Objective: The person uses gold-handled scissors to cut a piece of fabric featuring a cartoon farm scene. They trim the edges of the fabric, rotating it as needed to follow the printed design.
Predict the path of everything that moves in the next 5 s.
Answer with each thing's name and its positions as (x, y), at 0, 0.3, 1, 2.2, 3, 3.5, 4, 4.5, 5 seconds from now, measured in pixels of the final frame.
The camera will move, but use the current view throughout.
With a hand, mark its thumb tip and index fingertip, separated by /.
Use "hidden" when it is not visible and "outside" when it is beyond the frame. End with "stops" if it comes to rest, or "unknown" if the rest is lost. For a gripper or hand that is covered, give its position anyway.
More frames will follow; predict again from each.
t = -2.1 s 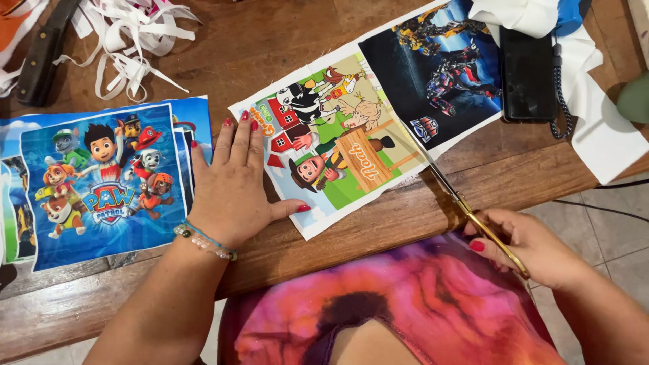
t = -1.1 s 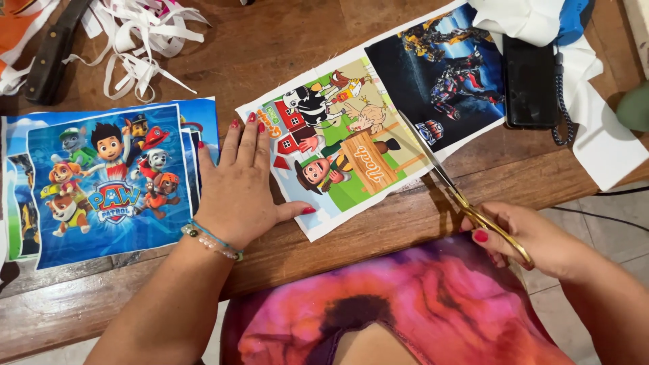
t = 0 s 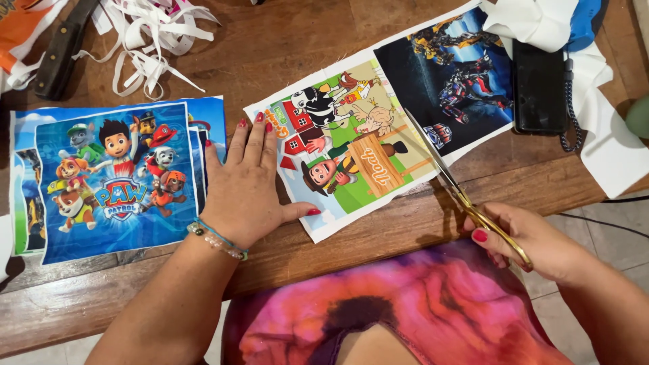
gold-handled scissors: (462, 197) (462, 197) (453, 182) (444, 172) (435, 159) (435, 152) (432, 147) (427, 137) (424, 135)
right hand: (473, 234)/(468, 232) (474, 234)/(470, 235) (468, 217)/(461, 220) (453, 203)/(451, 216) (446, 188)/(449, 202) (444, 181)/(439, 191) (441, 177)/(446, 190) (436, 163)/(433, 175) (431, 162)/(448, 178)

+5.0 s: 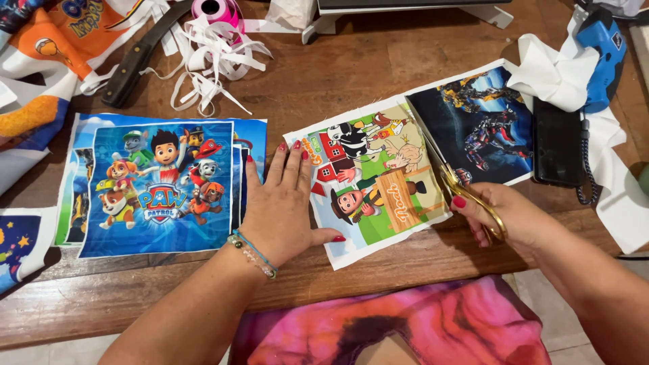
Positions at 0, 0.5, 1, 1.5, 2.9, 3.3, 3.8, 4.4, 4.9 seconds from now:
gold-handled scissors: (448, 174) (445, 168) (443, 164) (442, 162) (439, 155) (436, 148) (431, 143) (428, 137) (501, 172)
cartoon farm scene fabric: (369, 180) (368, 181) (368, 183) (367, 183) (367, 184) (367, 184) (368, 185) (368, 185) (348, 175)
left hand: (344, 238)/(308, 156) (345, 239)/(309, 157) (345, 241)/(309, 158) (345, 242)/(308, 158) (346, 243)/(308, 159) (346, 244)/(308, 159) (345, 246)/(307, 162) (343, 247)/(307, 162) (287, 206)/(275, 121)
right hand: (453, 200)/(469, 217) (448, 187)/(445, 205) (444, 182)/(442, 198) (444, 180)/(442, 197) (444, 177)/(455, 193) (443, 168)/(442, 185) (435, 161)/(436, 179) (433, 153)/(435, 171) (497, 207)/(491, 196)

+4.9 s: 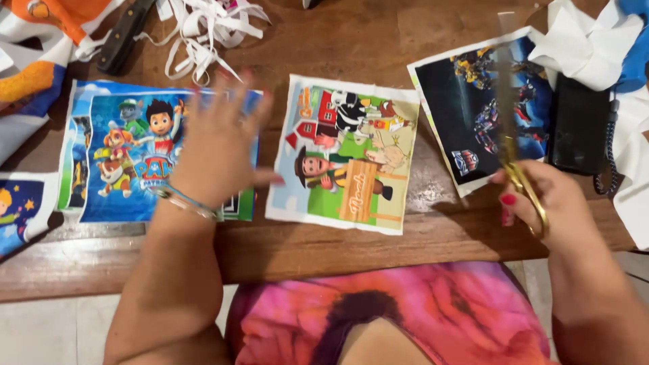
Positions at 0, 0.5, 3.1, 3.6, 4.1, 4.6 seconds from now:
gold-handled scissors: (510, 157) (572, 177) hidden hidden (547, 198) (558, 203)
cartoon farm scene fabric: (345, 154) (352, 154) (356, 180) stops
left hand: (281, 183)/(269, 93) (366, 211)/(351, 154) (324, 298)/(313, 272) (328, 303)/(326, 263) (354, 304)/(352, 253) (374, 301)/(374, 246)
right hand: (502, 194)/(497, 182) (537, 224)/(545, 203) unknown

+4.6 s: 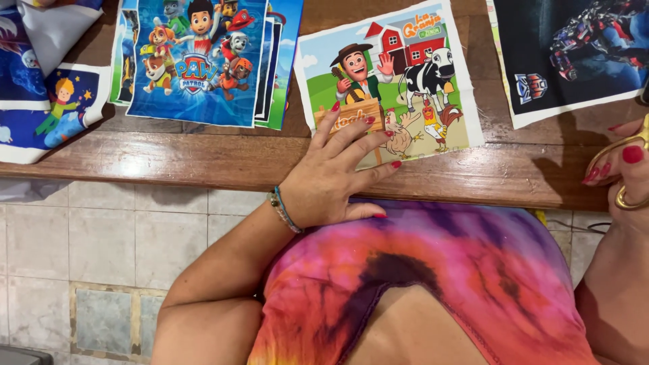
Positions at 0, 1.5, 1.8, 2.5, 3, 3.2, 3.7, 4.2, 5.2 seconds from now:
gold-handled scissors: (634, 152) outside outside (621, 179) (618, 226) (572, 212) (532, 208) (527, 202) (526, 207)
cartoon farm scene fabric: (386, 88) (385, 86) (385, 86) (384, 86) (390, 82) (386, 87) (391, 100) stops
left hand: (387, 217)/(396, 165) (339, 166)/(327, 174) (340, 166)/(327, 176) (361, 169)/(389, 139) (424, 146)/(447, 104) (405, 158)/(418, 96) (398, 181)/(422, 121) stops
right hand: (632, 148)/(619, 131) (628, 143)/(617, 129) (626, 143)/(617, 130) (580, 224)/(619, 186) (584, 277)/(636, 248) (545, 265)/(610, 222) (539, 256)/(531, 238) (516, 251)/(523, 237) (515, 250)/(522, 237)

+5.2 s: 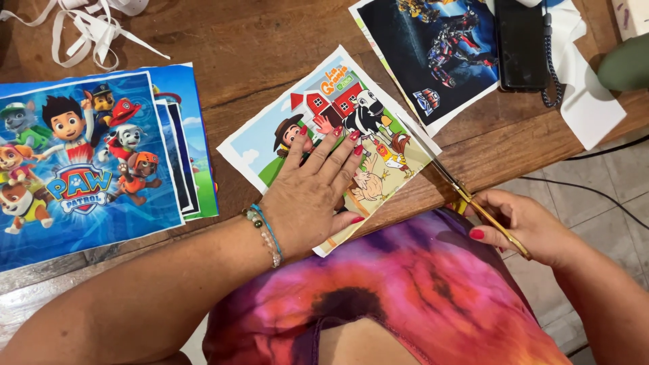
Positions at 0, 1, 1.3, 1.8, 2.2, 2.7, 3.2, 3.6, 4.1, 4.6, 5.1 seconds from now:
gold-handled scissors: (463, 194) (466, 195) (461, 189) (458, 190) (459, 191) (456, 187) (456, 188) (453, 185) (454, 187) (450, 184) (448, 184)
cartoon farm scene fabric: (329, 151) (327, 151) (327, 152) (327, 153) (328, 154) (329, 157) (329, 158) (332, 163) (335, 164) (336, 167) (338, 169)
left hand: (363, 219)/(361, 155) (364, 219)/(361, 155) (364, 219)/(361, 156) (363, 221)/(361, 157) (363, 221)/(361, 159) (364, 225)/(364, 162) (364, 227)/(364, 164) (365, 233)/(367, 170) (365, 235)/(368, 172) (366, 239)/(371, 176) (367, 241)/(371, 177)
right hand: (472, 234)/(470, 220) (477, 239)/(476, 226) (471, 231)/(468, 217) (468, 229)/(467, 220) (467, 229)/(469, 223) (462, 226)/(463, 216) (462, 228)/(464, 219) (458, 223)/(461, 216) (460, 227)/(462, 220) (456, 222)/(458, 214) (455, 223)/(458, 217)

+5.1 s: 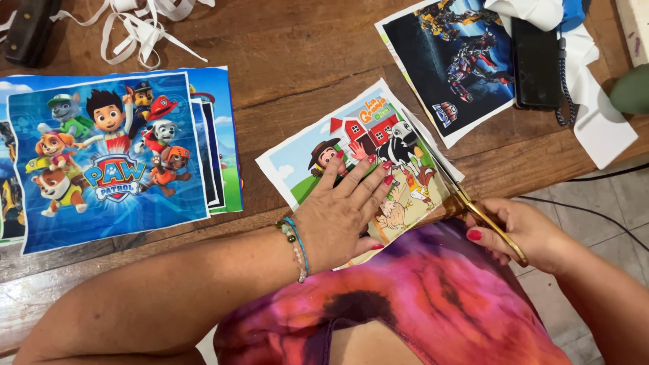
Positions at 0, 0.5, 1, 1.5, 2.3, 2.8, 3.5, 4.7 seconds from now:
gold-handled scissors: (462, 197) (461, 194) (460, 192) (455, 188) (452, 176) (448, 171) (445, 169) (442, 168)
left hand: (383, 246)/(389, 185) (382, 249)/(391, 187) (381, 248)/(391, 188) (383, 248)/(392, 190) (383, 249)/(392, 189) (382, 250)/(394, 190) (383, 253)/(395, 194) (385, 259)/(397, 199)
right hand: (468, 235)/(471, 229) (465, 227)/(467, 224) (465, 227)/(468, 224) (457, 223)/(463, 219) (457, 213)/(463, 212) (451, 207)/(459, 207) (450, 202)/(456, 207) (449, 199)/(460, 204)

